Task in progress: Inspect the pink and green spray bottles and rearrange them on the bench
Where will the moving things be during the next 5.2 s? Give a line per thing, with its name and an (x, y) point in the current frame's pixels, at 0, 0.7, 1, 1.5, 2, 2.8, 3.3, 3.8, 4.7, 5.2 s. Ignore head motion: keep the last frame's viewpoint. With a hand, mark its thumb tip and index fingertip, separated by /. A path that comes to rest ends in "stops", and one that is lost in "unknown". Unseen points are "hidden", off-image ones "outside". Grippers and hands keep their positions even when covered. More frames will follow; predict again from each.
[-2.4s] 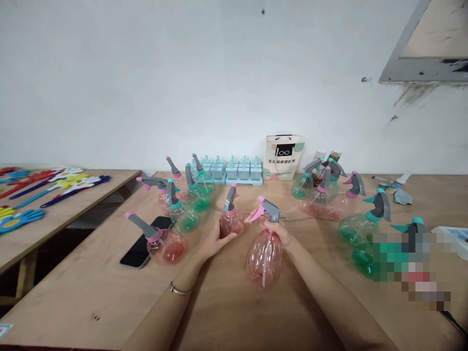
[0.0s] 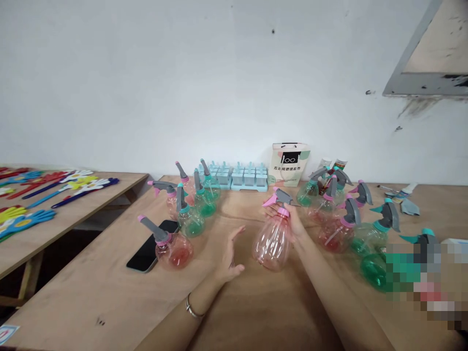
pink spray bottle: (273, 237) (292, 252) (288, 255) (292, 261) (287, 258) (324, 256) (356, 257) stops
pink spray bottle: (172, 248) (172, 248) (172, 248) (172, 248) (172, 248) (175, 250) (213, 253) (238, 247) (274, 229) (282, 239)
green spray bottle: (189, 217) (189, 217) (189, 217) (189, 217) (189, 217) (189, 217) (189, 217) (189, 217) (189, 217) (230, 223)
left hand: (242, 265)/(240, 229) (241, 242)/(240, 228) (242, 241)/(241, 229) (247, 244)/(245, 233) (209, 237)/(202, 234) (180, 236)/(153, 226) (219, 246)/(205, 223) (238, 251)/(230, 228) (187, 217)/(155, 211) (231, 229)/(223, 214)
right hand: (280, 202)/(270, 202) (293, 199)/(272, 205) (283, 209)/(272, 209) (280, 215)/(272, 218) (278, 214)/(267, 213) (317, 237)/(315, 234) (360, 238)/(375, 231) (306, 267)/(319, 243) (272, 209)/(271, 208) (282, 208)/(276, 205)

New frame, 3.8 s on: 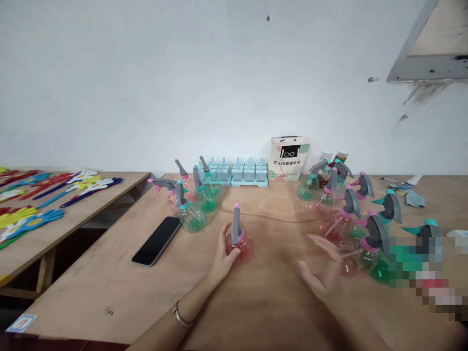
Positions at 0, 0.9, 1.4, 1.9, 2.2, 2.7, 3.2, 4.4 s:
pink spray bottle: (238, 241) (273, 224) (280, 232) (277, 236) (280, 237) (287, 237) (279, 239) (286, 189)
green spray bottle: (190, 213) (190, 213) (230, 218) (232, 220) stops
left hand: (237, 245)/(230, 223) (188, 213)/(157, 208) (231, 224)/(223, 209) (235, 227)/(227, 211) stops
right hand: (305, 260)/(318, 237) (271, 204)/(271, 202) (281, 202)/(275, 200) (283, 202)/(281, 203) (285, 200)/(281, 198) (286, 195)/(281, 195) (282, 197)/(276, 199) (277, 196)/(294, 186)

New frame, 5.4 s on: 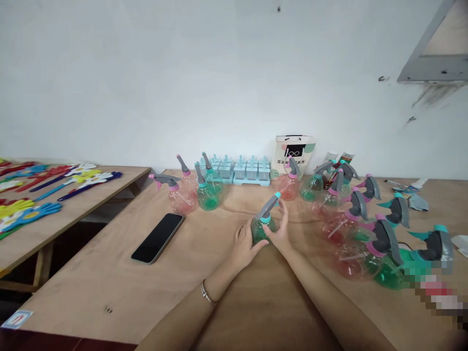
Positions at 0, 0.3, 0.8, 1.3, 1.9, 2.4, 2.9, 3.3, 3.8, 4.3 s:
green spray bottle: (263, 224) (270, 225) (280, 222) (283, 234) (291, 244) (287, 251) (289, 260) (284, 252) (304, 208) (307, 201)
green spray bottle: (207, 193) (207, 193) (207, 191) (221, 202) (240, 218) stops
left hand: (268, 241)/(256, 219) (259, 244)/(255, 217) (219, 199)/(194, 190) unknown
right hand: (263, 224)/(280, 203) (263, 214)/(276, 195) (275, 209)/(276, 197) (283, 202)/(277, 196) (286, 199)/(278, 207) (280, 205)/(273, 214) (275, 209)/(270, 221) (272, 209)/(269, 223) (304, 190)/(302, 193) (298, 202)/(317, 192)

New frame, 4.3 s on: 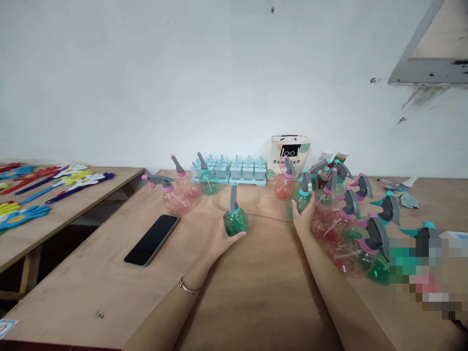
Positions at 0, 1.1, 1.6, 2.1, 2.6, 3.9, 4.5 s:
green spray bottle: (235, 218) (265, 230) (266, 230) (274, 243) (271, 245) (267, 250) (292, 222)
pink spray bottle: (175, 197) (175, 197) (177, 196) (213, 213) (222, 217) stops
left hand: (243, 232)/(230, 211) (216, 213)/(210, 202) (189, 193)/(172, 190) (223, 219)/(211, 205) (229, 230)/(225, 210) stops
right hand: (292, 201)/(312, 192) (258, 215)/(252, 198) (256, 223)/(250, 207) (273, 218)/(255, 205) (268, 221)/(258, 216) (265, 231)/(257, 226) (285, 206)/(283, 202)

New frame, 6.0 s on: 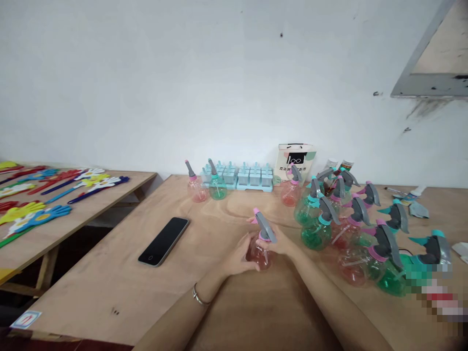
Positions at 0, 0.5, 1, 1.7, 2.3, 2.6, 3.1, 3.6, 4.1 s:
pink spray bottle: (261, 248) (280, 249) (279, 253) (279, 264) (275, 261) (271, 260) (274, 260) (330, 262) (331, 253)
green spray bottle: (217, 184) (218, 182) (226, 201) (228, 227) (229, 227) (229, 227) (229, 228) (229, 227) (238, 231)
left hand: (260, 265)/(261, 234) (223, 182)/(205, 174) (228, 201)/(222, 192) (230, 232)/(224, 217) (230, 233)/(226, 218) (230, 232)/(227, 216) (230, 232)/(226, 217) (230, 232)/(226, 214) (240, 247)/(236, 223)
right hand: (254, 241)/(249, 221) (282, 208)/(256, 217) (278, 208)/(267, 217) (279, 216)/(263, 228) (280, 214)/(263, 218) (278, 218)/(259, 223) (282, 225)/(267, 228) (333, 249)/(339, 236) (297, 276)/(312, 262)

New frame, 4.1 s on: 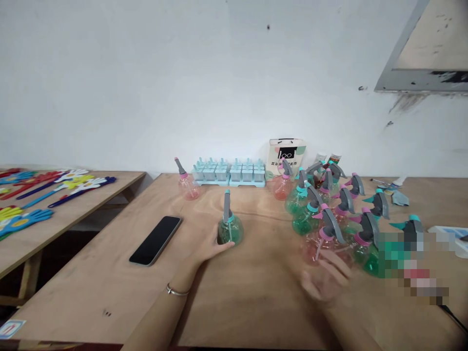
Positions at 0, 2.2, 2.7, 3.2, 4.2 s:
green spray bottle: (230, 226) (255, 250) (257, 254) (262, 210) (263, 184)
pink spray bottle: (187, 183) (215, 215) stops
left hand: (233, 241)/(228, 218) (224, 226)/(218, 214) stops
right hand: (287, 265)/(301, 250) (258, 211)/(255, 213) (255, 217)/(246, 215) (261, 193)/(261, 191) (249, 191)/(255, 180)

